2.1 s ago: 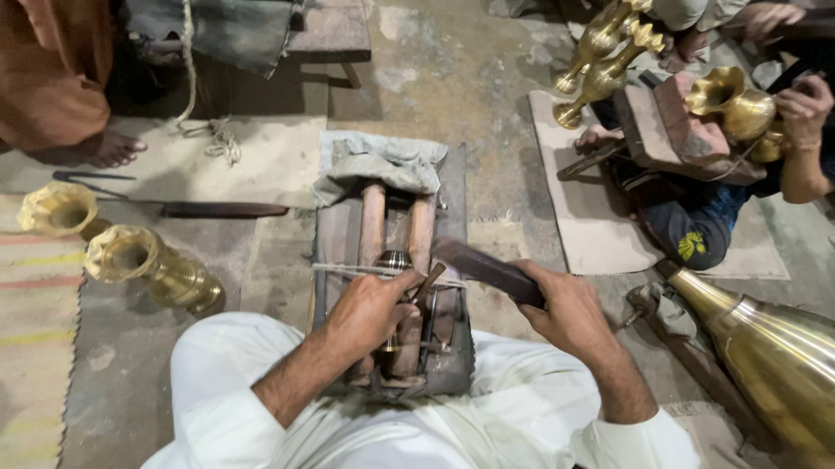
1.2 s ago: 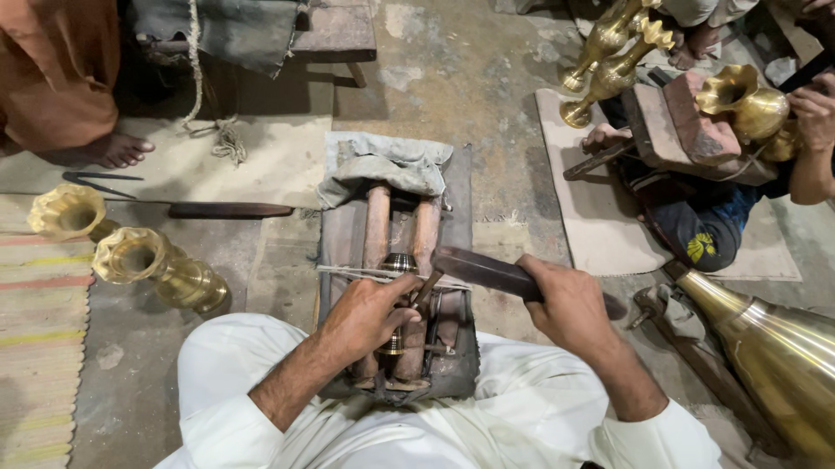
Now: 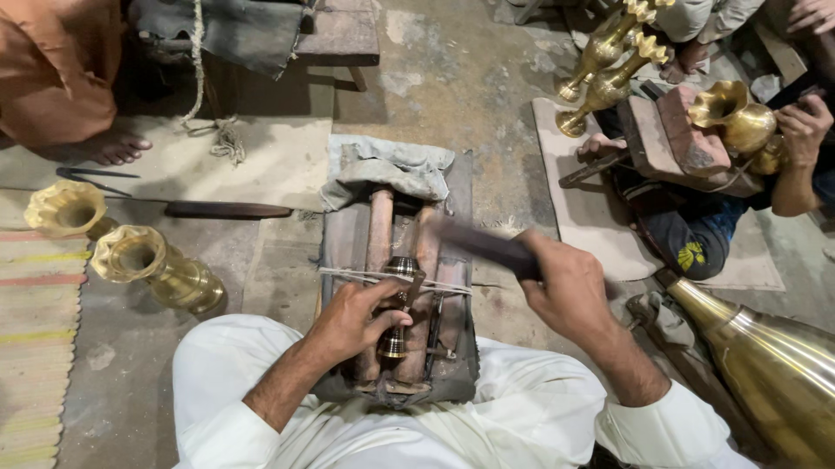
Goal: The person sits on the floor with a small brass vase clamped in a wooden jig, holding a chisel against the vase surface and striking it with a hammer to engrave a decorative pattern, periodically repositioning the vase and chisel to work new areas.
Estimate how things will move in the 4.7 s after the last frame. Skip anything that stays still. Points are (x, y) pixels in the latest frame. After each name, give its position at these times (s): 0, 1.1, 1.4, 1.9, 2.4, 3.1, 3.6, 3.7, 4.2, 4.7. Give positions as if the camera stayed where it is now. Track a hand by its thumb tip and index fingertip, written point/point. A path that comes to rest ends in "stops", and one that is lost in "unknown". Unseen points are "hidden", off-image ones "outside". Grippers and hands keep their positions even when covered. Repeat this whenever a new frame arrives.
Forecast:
dark wooden striking stick: (524, 259) (506, 307) (512, 314) (528, 286) (528, 287) (530, 283) (536, 275) (536, 290) (424, 252) (430, 253)
small metal chisel: (412, 292) (400, 281) (428, 291) (429, 287) (428, 290) (428, 290) (429, 287) (425, 293) (347, 274) (393, 282)
left hand: (409, 318)/(410, 283) (409, 313)/(410, 280) (419, 314)/(422, 287) (418, 313)/(418, 290) (418, 313)/(419, 289) (414, 313)/(420, 288) (415, 310)/(421, 286) (413, 313)/(420, 286) (362, 304)/(355, 274) (397, 310)/(396, 279)
right hand: (525, 277)/(521, 244) (489, 326)/(485, 308) (493, 327)/(503, 314) (526, 301)/(520, 274) (524, 295)/(525, 271) (529, 296)/(532, 269) (535, 292)/(533, 264) (532, 299)/(527, 269) (400, 275)/(420, 259) (403, 276)/(402, 257)

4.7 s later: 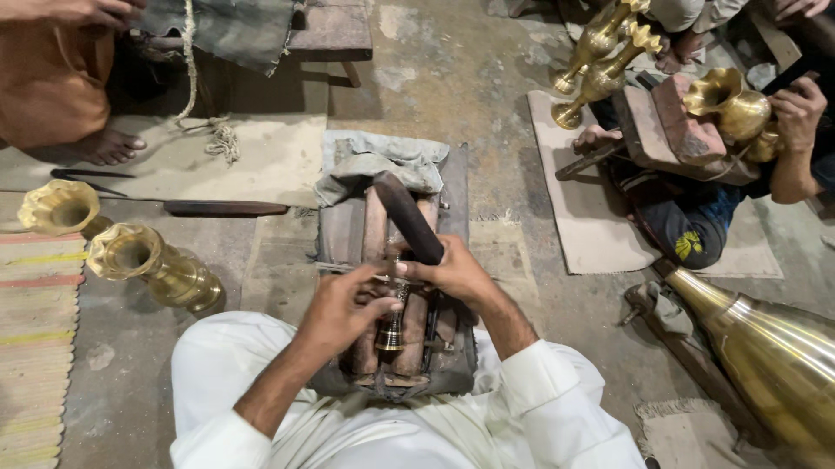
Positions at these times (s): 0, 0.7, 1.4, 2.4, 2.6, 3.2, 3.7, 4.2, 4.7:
dark wooden striking stick: (427, 246) (520, 271) (529, 265) (530, 262) (533, 275) (512, 247) (504, 240) (513, 244) (510, 244)
small metal chisel: (390, 276) (417, 281) (419, 280) (417, 282) (399, 283) (395, 285) stops
left hand: (395, 304)/(393, 273) (413, 307)/(412, 274) (413, 307)/(413, 276) (410, 306)/(414, 272) (401, 302)/(400, 274) (399, 307)/(391, 276) stops
right hand: (400, 270)/(399, 251) (518, 282)/(508, 250) (521, 279)/(523, 254) (528, 278)/(521, 250) (526, 288)/(516, 258) (506, 253)/(490, 228) stops

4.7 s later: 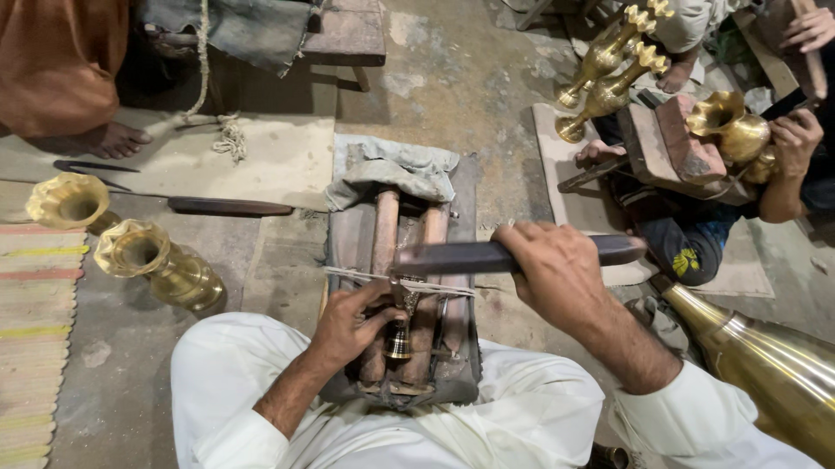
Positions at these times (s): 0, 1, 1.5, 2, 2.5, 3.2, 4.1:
dark wooden striking stick: (519, 255) (416, 252) (456, 257) (473, 277) (414, 253) (484, 280) (527, 296)
small metal chisel: (398, 294) (335, 299) (357, 288) (387, 271) (346, 308) (367, 287) (433, 290)
left hand: (400, 314)/(398, 281) (354, 323)/(346, 297) (369, 321)/(365, 290) (399, 304)/(391, 269) (359, 342)/(356, 315) (374, 320)/(368, 285) (420, 319)/(423, 291)
right hand: (517, 261)/(504, 237) (392, 275)/(407, 254) (430, 279)/(434, 261) (448, 287)/(448, 271) (394, 270)/(415, 255) (467, 293)/(457, 277) (525, 312)/(520, 284)

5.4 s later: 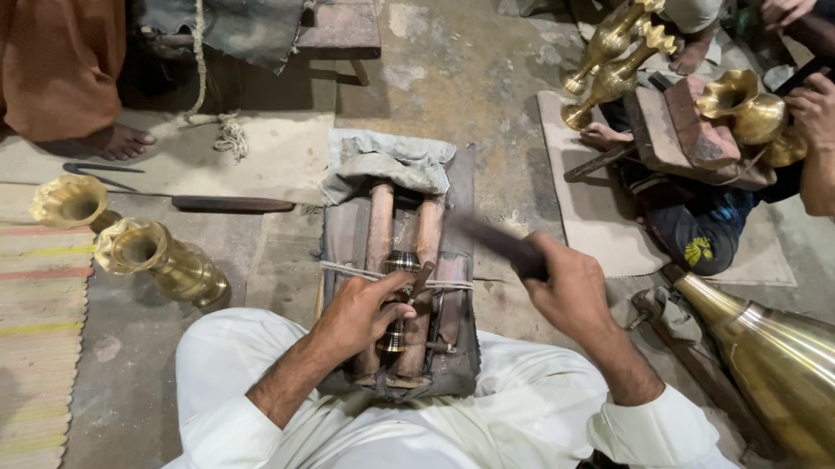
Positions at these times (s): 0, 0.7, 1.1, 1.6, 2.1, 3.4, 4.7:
dark wooden striking stick: (527, 258) (525, 258) (515, 261) (510, 275) (516, 251) (519, 248) (527, 249)
small metal chisel: (419, 283) (407, 289) (370, 263) (402, 284) (406, 283) (389, 277) (409, 277)
left hand: (414, 311)/(412, 279) (405, 313)/(403, 277) (386, 289)/(380, 266) (403, 306)/(399, 272) (406, 308)/(400, 277) (397, 294)/(391, 271) (408, 301)/(404, 272)
right hand: (529, 276)/(527, 249) (529, 269)/(515, 243) (518, 279)/(512, 254) (500, 291)/(500, 270) (518, 258)/(504, 237) (523, 266)/(507, 233) (529, 261)/(519, 232)

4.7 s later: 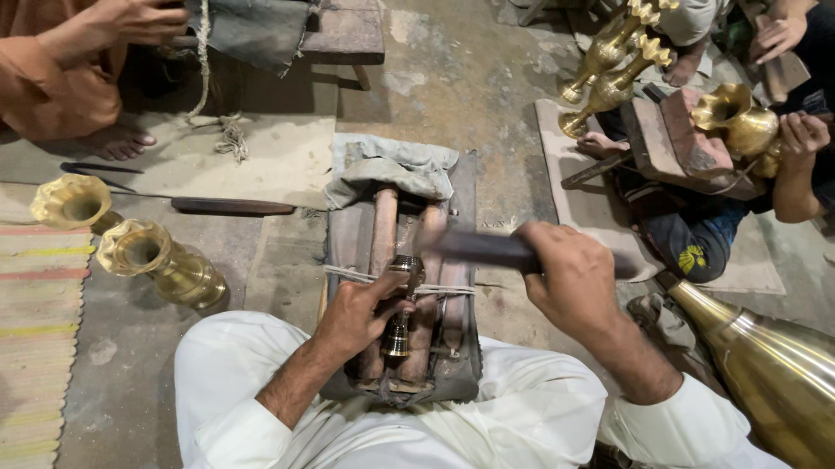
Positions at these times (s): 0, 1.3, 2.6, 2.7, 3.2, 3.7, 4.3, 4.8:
dark wooden striking stick: (530, 255) (444, 244) (506, 311) (505, 319) (523, 286) (538, 266) stops
small metal chisel: (411, 281) (359, 294) (384, 276) (402, 277) (427, 282) (427, 281) (421, 283) (416, 286)
left hand: (409, 306)/(405, 277) (379, 315)/(373, 297) (389, 308)/(389, 276) (408, 303)/(403, 271) (403, 303)/(420, 277) (406, 303)/(420, 277) (415, 306)/(415, 278) (411, 308)/(410, 279)
right hand: (531, 267)/(522, 238) (421, 266)/(440, 241) (492, 308)/(483, 298) (489, 323)/(480, 307) (522, 293)/(521, 264) (538, 288)/(535, 256) (536, 275)/(534, 248) (533, 270)/(523, 242)

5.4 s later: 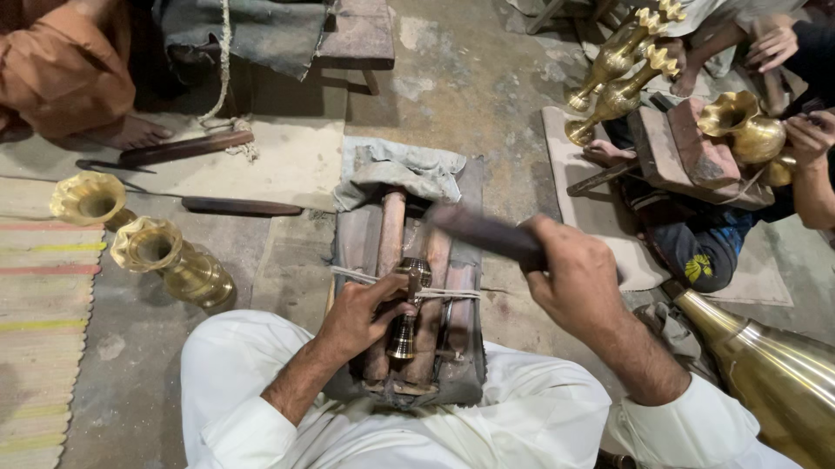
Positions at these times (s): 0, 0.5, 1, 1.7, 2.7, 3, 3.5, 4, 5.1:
dark wooden striking stick: (524, 246) (516, 283) (536, 278) (536, 276) (541, 283) (523, 294) (538, 282) (536, 275) (526, 265)
small metal chisel: (412, 288) (425, 293) (426, 291) (425, 295) (406, 282) (424, 294) (425, 294) (423, 292) (393, 291)
left hand: (412, 311)/(408, 282) (421, 318)/(422, 285) (420, 317)/(425, 281) (416, 318)/(423, 285) (414, 304)/(409, 275) (423, 320)/(419, 288) (422, 322)/(416, 294) (420, 321)/(416, 290) (398, 312)/(401, 297)
right hand: (533, 266)/(525, 235) (511, 300)/(511, 274) (533, 288)/(527, 263) (539, 280)/(528, 253) (539, 295)/(526, 267) (518, 306)/(516, 286) (540, 290)/(529, 266) (536, 279)/(529, 256) (529, 272)/(514, 246)

